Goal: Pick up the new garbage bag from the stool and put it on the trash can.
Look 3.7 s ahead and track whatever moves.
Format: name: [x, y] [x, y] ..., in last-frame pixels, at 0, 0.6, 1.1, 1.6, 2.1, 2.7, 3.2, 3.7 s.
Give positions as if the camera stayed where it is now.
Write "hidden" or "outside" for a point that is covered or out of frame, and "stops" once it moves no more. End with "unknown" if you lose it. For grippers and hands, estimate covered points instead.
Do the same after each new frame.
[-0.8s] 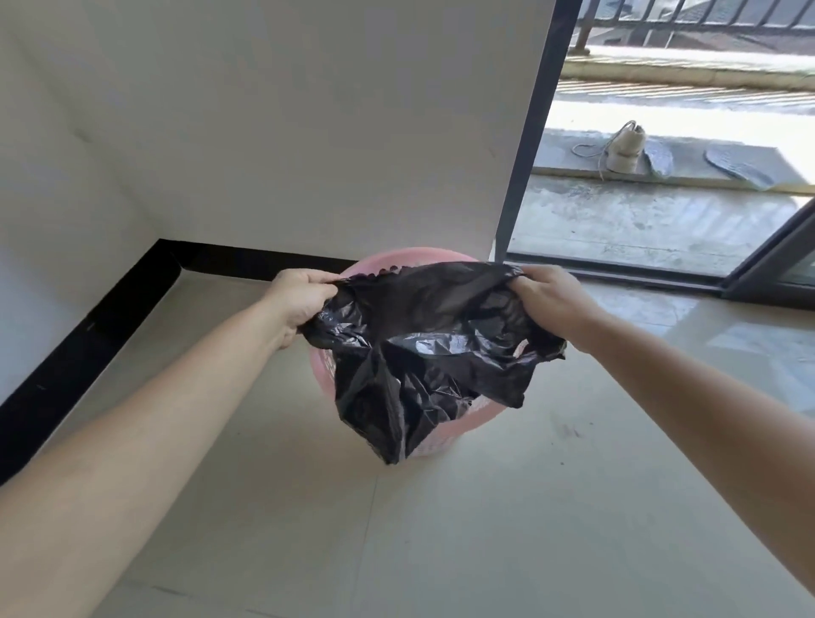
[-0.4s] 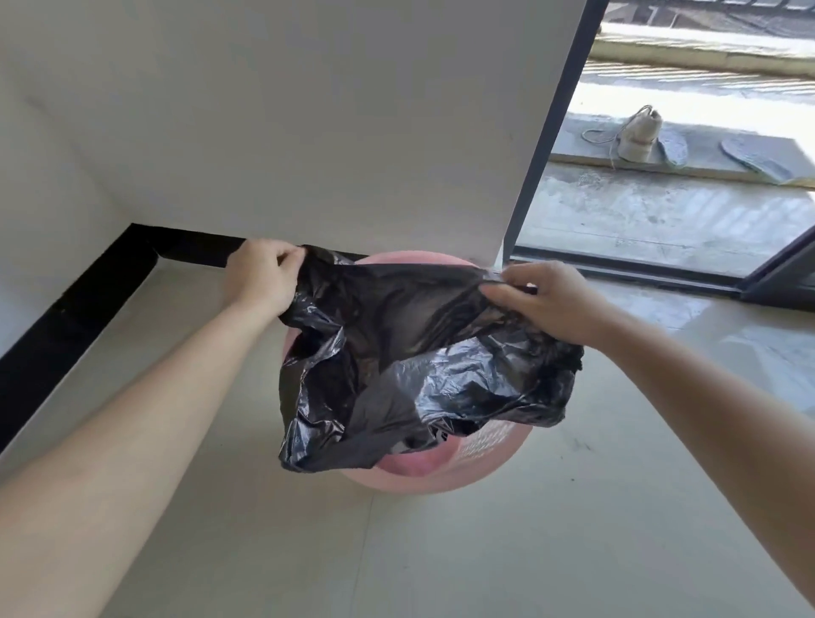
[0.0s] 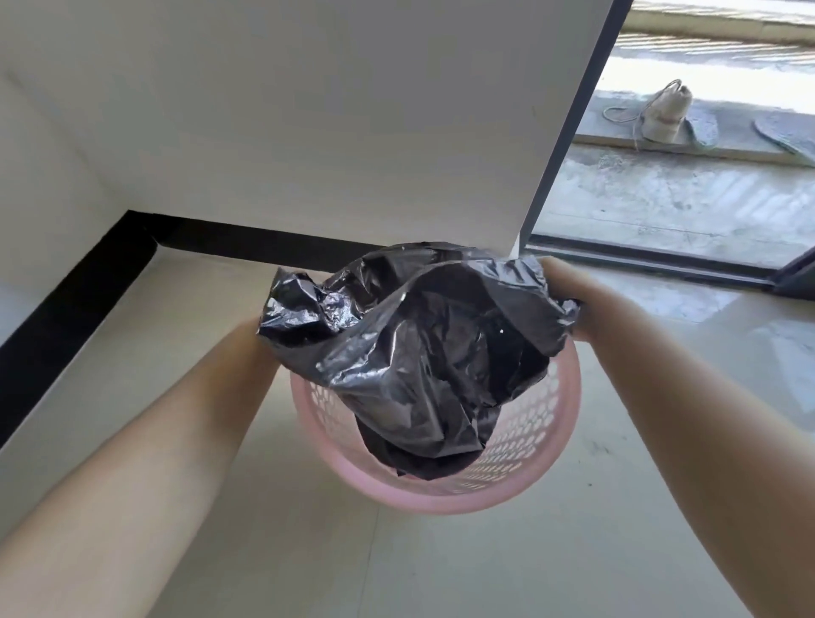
black garbage bag: [433, 357] [432, 352] [469, 273] [458, 277] [466, 285] [451, 281] [423, 277] [434, 273]
pink plastic trash can: [437, 406] [444, 414] [470, 339] [463, 342] [468, 342] [455, 335] [432, 329] [432, 323]

